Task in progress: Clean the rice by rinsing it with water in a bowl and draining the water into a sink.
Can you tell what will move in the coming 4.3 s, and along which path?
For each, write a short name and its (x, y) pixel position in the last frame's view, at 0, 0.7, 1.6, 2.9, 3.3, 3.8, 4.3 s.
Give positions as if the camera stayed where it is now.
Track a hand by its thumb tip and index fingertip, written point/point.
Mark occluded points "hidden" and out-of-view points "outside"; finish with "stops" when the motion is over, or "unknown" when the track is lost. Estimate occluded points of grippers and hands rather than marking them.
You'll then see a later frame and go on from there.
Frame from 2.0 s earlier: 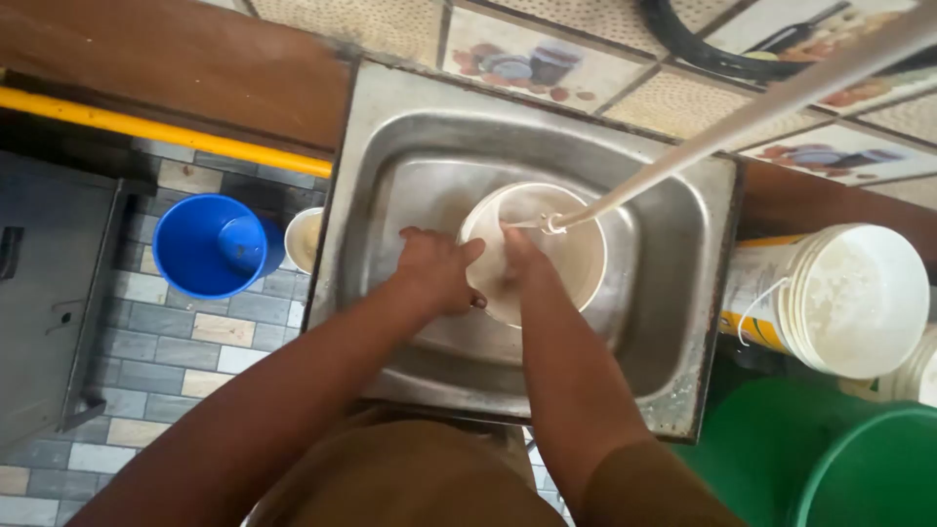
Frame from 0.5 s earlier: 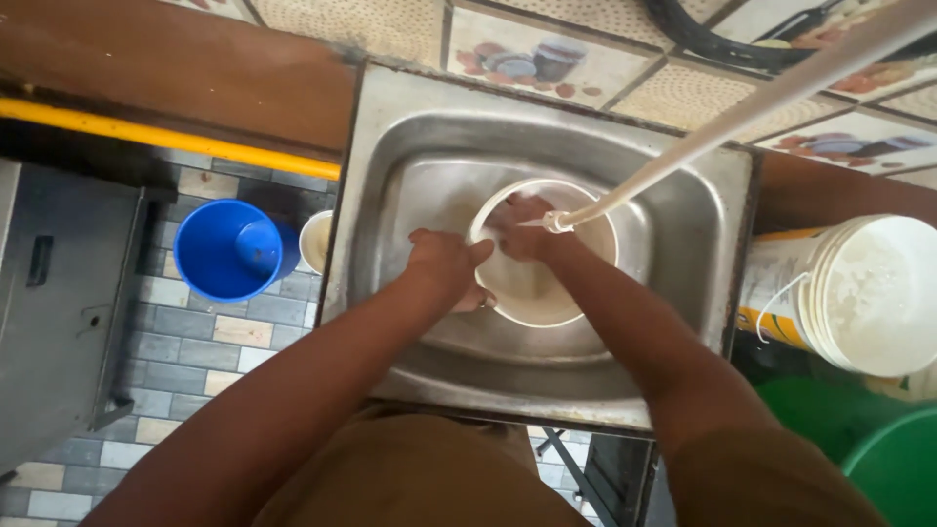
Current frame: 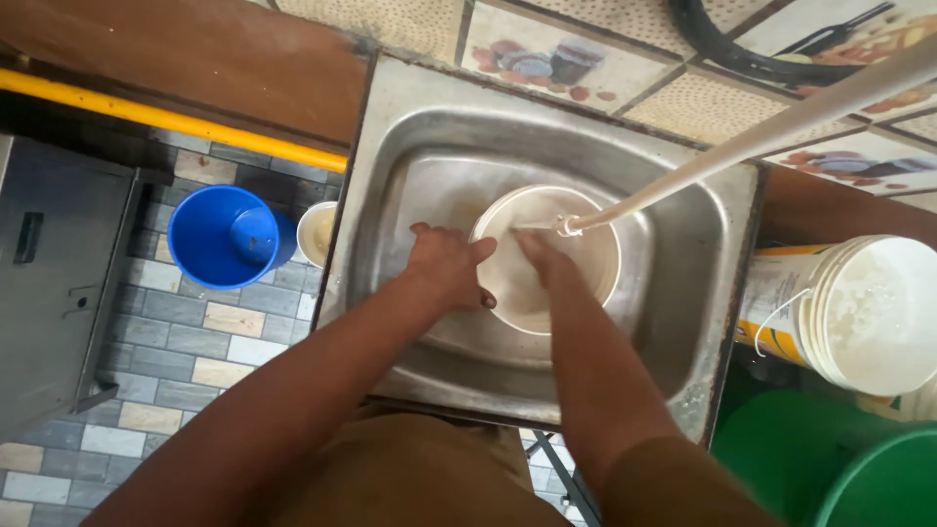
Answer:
right hand: (486, 233)/(486, 214) (519, 207)/(520, 217) (523, 256)/(518, 239) (509, 219)/(532, 197) (514, 232)/(515, 228) (504, 209)/(506, 212) (504, 212)/(533, 199)

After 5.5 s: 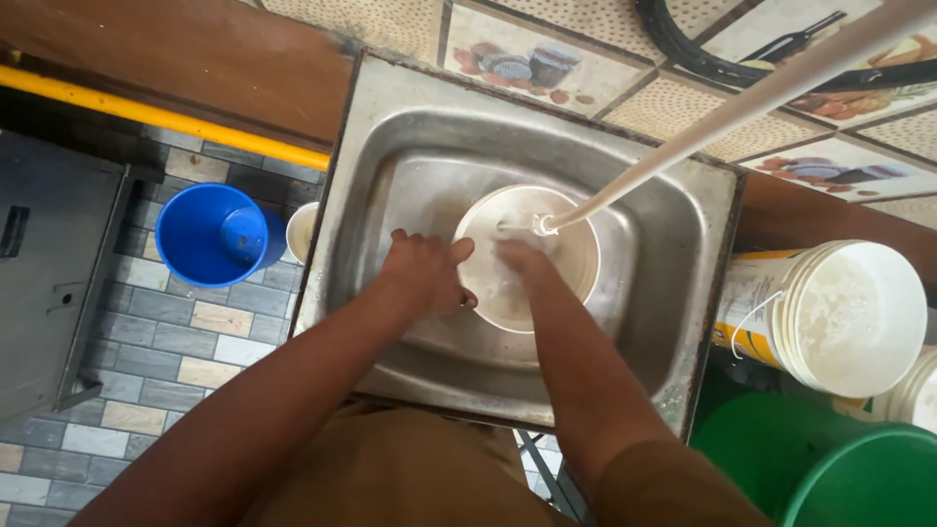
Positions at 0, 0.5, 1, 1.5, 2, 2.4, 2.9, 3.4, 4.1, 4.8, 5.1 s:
right hand: (491, 241)/(478, 239) (486, 225)/(486, 232) (508, 253)/(514, 246) (480, 237)/(494, 234) (488, 236)/(509, 222) (494, 230)/(497, 233) (487, 220)/(509, 206) (496, 244)/(499, 245) (471, 239)/(486, 207) (484, 238)/(490, 245) (477, 217)/(493, 215)

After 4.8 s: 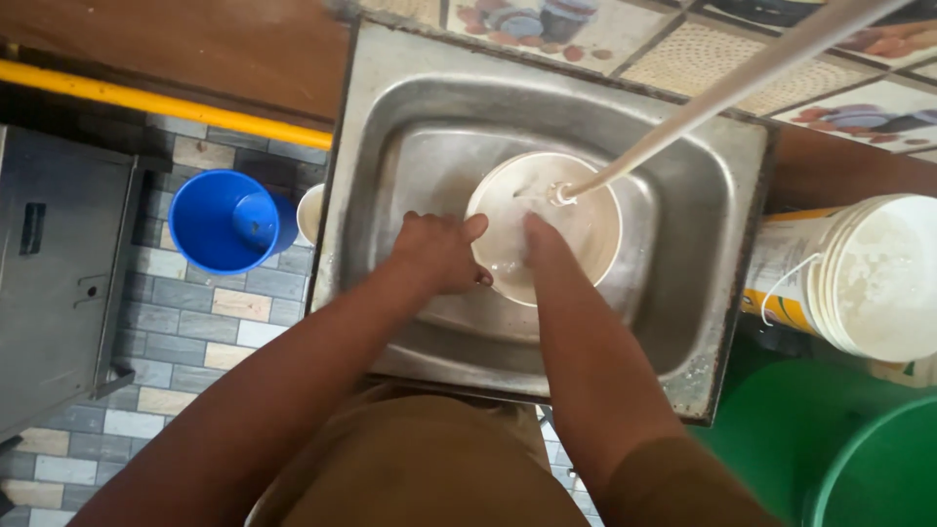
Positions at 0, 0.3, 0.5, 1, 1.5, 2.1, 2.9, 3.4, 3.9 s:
white plastic bucket with yellow label: (543, 230) (546, 231) (553, 236) (548, 256) stops
white flexible tap hose: (710, 102) (710, 102) (710, 102) (768, 90) (661, 129) (654, 124) (709, 144) stops
left hand: (490, 284)/(471, 238) (494, 283)/(474, 236) (496, 288)/(480, 239) (605, 227)/(624, 210) (566, 249)/(593, 251) (578, 234)/(589, 227) (422, 504)/(454, 485) unknown
right hand: (502, 217)/(509, 224) (494, 196)/(511, 193) (499, 193)/(528, 179) (533, 165)/(517, 152) (489, 233)/(496, 201) (530, 203)/(537, 223) (531, 239)/(538, 229) (517, 273)/(525, 264) (535, 257)/(539, 249)

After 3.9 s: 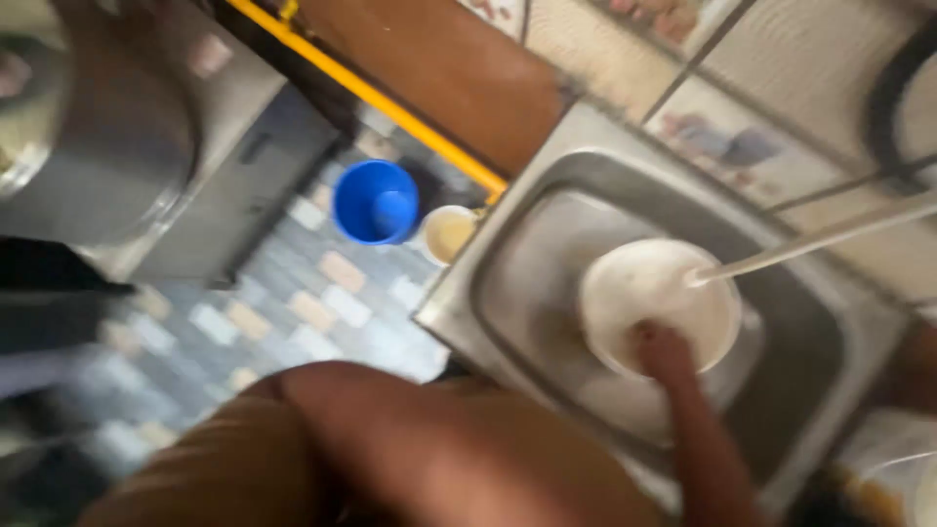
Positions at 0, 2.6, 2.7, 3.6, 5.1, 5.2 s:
white plastic bucket with yellow label: (660, 309) (604, 276) (594, 270) (555, 300) (450, 220) (453, 224)
left hand: (512, 465)/(522, 423) (561, 268)/(568, 265) (550, 266)/(562, 261) (517, 301)/(520, 286) (392, 189)/(392, 166) (393, 195)/(395, 173)

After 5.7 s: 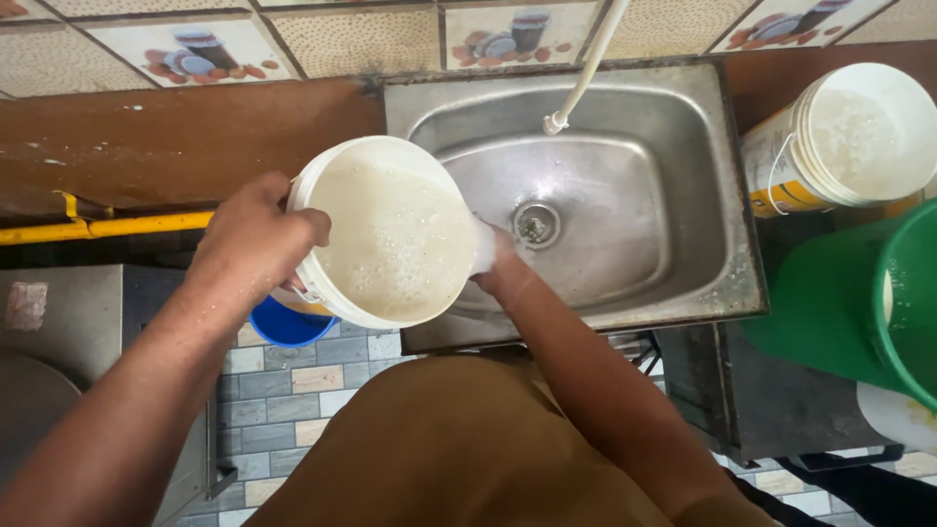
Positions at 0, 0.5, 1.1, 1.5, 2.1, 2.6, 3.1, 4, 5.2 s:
white plastic bucket with yellow label: (378, 233) (381, 232) (375, 231) (369, 232) (362, 231) (356, 231) (348, 233) (332, 239) (340, 240)
left hand: (320, 229)/(310, 217) (327, 225)/(313, 205) (326, 213)/(316, 197) (319, 209)/(310, 192) (330, 205)/(314, 185) (336, 206)/(315, 186) (341, 203)/(319, 180) (350, 202)/(324, 184) (387, 196)/(344, 186)
right hand: (461, 230)/(447, 215) (480, 221)/(457, 224) (472, 213)/(449, 214) stops

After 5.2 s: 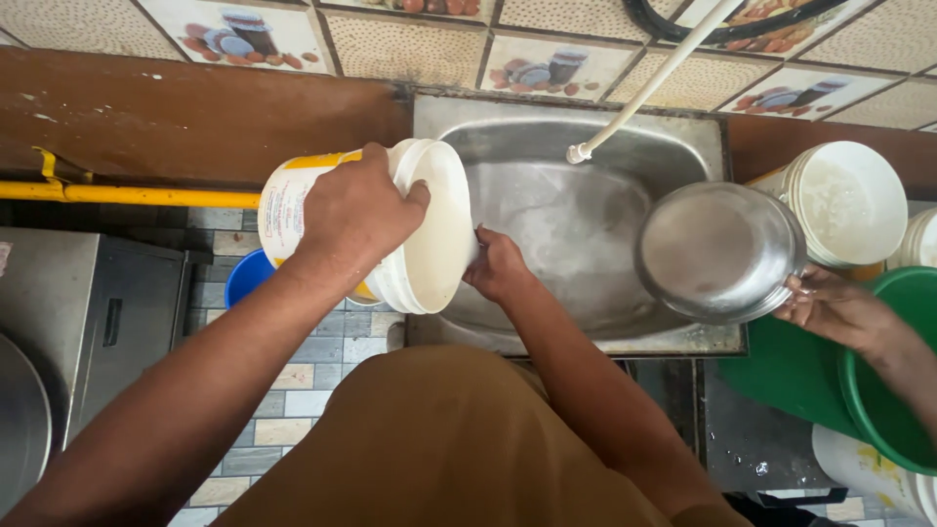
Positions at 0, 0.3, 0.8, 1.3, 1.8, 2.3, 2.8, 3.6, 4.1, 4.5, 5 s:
left hand: (422, 189)/(378, 176) (425, 190)/(381, 179) (429, 190)/(385, 179) (430, 187)/(388, 181) (433, 187)/(393, 181) (436, 186)/(395, 182) (443, 187)/(402, 181) stops

